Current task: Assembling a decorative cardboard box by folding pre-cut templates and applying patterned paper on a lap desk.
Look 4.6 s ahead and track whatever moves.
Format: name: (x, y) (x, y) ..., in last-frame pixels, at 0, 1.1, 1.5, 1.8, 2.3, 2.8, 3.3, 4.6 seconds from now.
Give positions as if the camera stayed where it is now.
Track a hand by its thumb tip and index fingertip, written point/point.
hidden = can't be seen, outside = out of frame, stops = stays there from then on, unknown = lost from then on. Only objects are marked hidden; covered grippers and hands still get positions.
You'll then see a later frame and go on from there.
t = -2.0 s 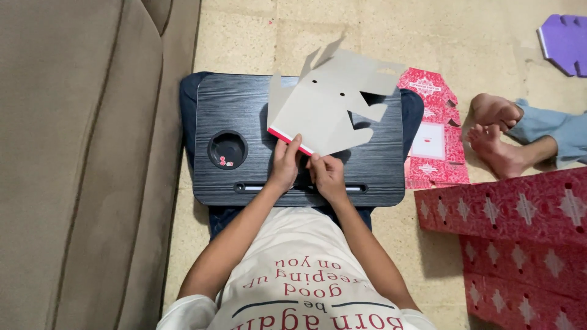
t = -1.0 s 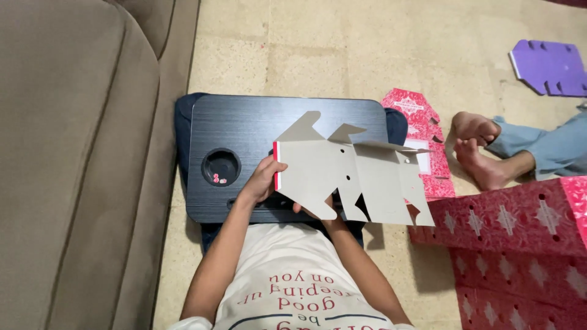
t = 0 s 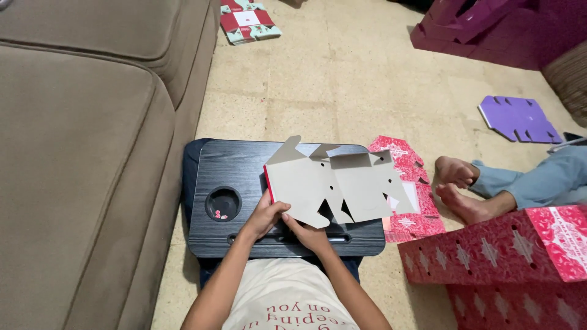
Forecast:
pink patterned cardboard box: (334, 185) (338, 188) (341, 190) (342, 192) (342, 193) (339, 201) (336, 199) (326, 195)
left hand: (291, 205)/(288, 186) (281, 204)/(289, 200) (280, 205)/(287, 208) (294, 206)/(290, 217) (284, 194)/(285, 212) (282, 193)/(280, 208) (281, 192)/(285, 211) (260, 192)/(286, 215)
right hand: (277, 214)/(288, 215) (294, 210)/(293, 214) (295, 210)/(292, 219) (300, 204)/(296, 216) (294, 199)/(291, 210) (305, 196)/(300, 216) (302, 195)/(305, 217) (295, 201)/(290, 221)

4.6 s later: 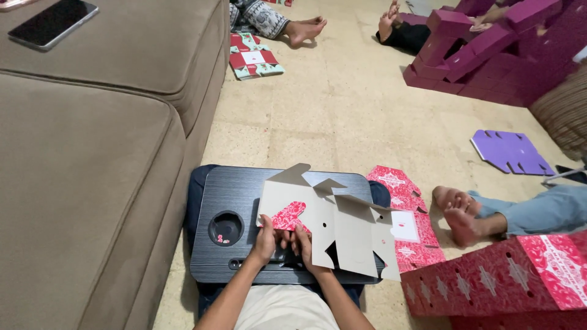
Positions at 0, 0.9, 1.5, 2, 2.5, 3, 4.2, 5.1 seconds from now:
pink patterned cardboard box: (327, 220) (314, 213) (311, 213) (305, 211) (300, 210) (298, 210) (292, 205) (292, 208)
left hand: (263, 215)/(288, 240) (269, 215)/(271, 230) (266, 221)/(270, 236) (300, 229)/(297, 242) (282, 226)/(284, 238) (284, 222)/(286, 237) (279, 218)/(279, 230) (287, 225)/(284, 237)

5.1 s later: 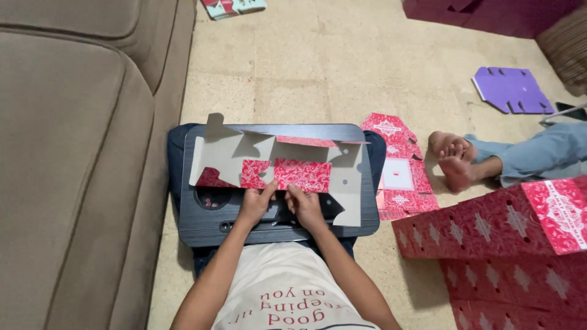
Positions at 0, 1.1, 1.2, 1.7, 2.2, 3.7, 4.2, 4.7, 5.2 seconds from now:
pink patterned cardboard box: (280, 167) (272, 161) (275, 159) (274, 157) (266, 164) (274, 154) (271, 158) (303, 173) (305, 179)
left hand: (276, 185)/(273, 197) (280, 177)/(282, 194) (283, 177)/(282, 198) (308, 179)/(302, 198) (308, 181)/(306, 200) (304, 195)/(305, 200) (288, 175)/(290, 173) (311, 168)/(313, 170) (314, 161)/(321, 164)
right hand: (290, 183)/(285, 197) (302, 185)/(295, 199) (305, 187)/(299, 201) (316, 195)/(311, 198) (333, 189)/(327, 195) (350, 190)/(351, 203) (339, 189)/(338, 185) (348, 189)/(358, 166) (343, 165)/(363, 139)

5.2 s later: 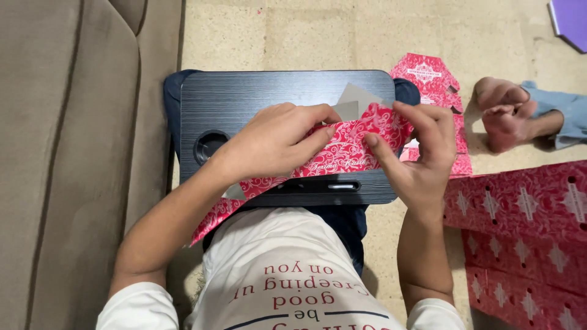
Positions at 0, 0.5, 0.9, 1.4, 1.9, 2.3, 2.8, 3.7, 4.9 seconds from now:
pink patterned cardboard box: (316, 148) (315, 147) (310, 148) (320, 93) (302, 85) (286, 140) (297, 141) (297, 149) (311, 93)
left hand: (328, 128)/(338, 131) (326, 131)/(334, 132) (325, 140)/(332, 133) (345, 147)/(332, 125) (310, 107)/(310, 104) (329, 156)/(320, 131) (324, 156)/(317, 143) (341, 164)/(327, 151) (282, 143)/(294, 132)
right hand: (367, 132)/(398, 98) (350, 145)/(363, 115) (350, 151)/(347, 130) (368, 138)/(360, 141) (354, 138)/(351, 145) (369, 186)/(348, 184) (373, 167)/(373, 173) (349, 166)/(350, 174) (285, 182)/(284, 185)

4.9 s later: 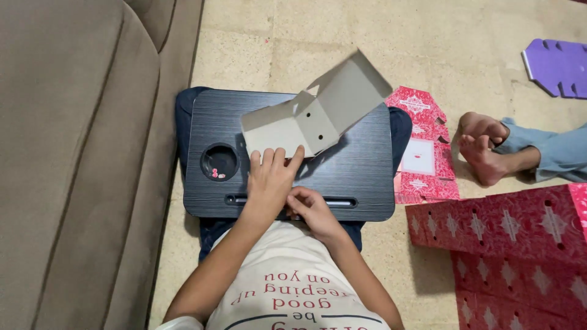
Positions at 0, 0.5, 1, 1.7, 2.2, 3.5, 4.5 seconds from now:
pink patterned cardboard box: (316, 115) (311, 130) (320, 155) (333, 161) (325, 161) (359, 137) (331, 142)
left hand: (287, 159)/(300, 149) (264, 168)/(260, 163) (277, 159)/(274, 157) (291, 167)/(287, 166) (293, 170)/(289, 169) (303, 137)/(317, 142) (282, 163)/(297, 159)
right hand: (286, 197)/(285, 200) (336, 168)/(345, 151) (371, 160)/(377, 143) (337, 167)/(356, 152) (325, 179)/(332, 162) (353, 161)/(370, 155) (412, 188)/(399, 206)

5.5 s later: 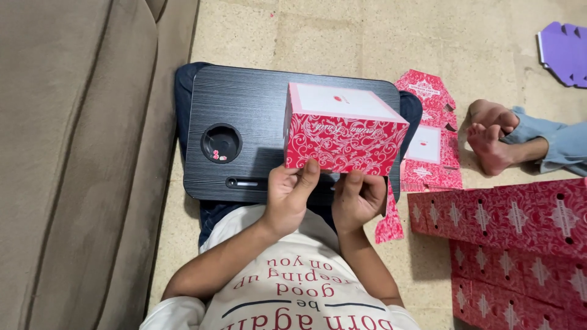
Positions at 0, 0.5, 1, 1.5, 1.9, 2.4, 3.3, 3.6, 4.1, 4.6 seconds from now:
pink patterned cardboard box: (343, 130) (336, 134) (330, 130) (307, 133) (310, 134) stops
left hand: (315, 159)/(328, 160) (308, 135)/(323, 144) (318, 158)/(306, 123) (273, 118)/(279, 102) (278, 119)/(277, 97) (279, 120)/(288, 97) (281, 114)/(288, 92) (283, 122)/(290, 100) (280, 155)/(285, 125) (279, 155)/(281, 146)
right hand: (353, 171)/(349, 181) (324, 136)/(341, 134) (289, 121)/(303, 107) (351, 150)/(366, 156) (358, 126)/(360, 100) (358, 128)/(355, 101) (354, 136)/(354, 110) (353, 140)/(352, 112) (338, 171)/(349, 127) (338, 169)/(339, 159)

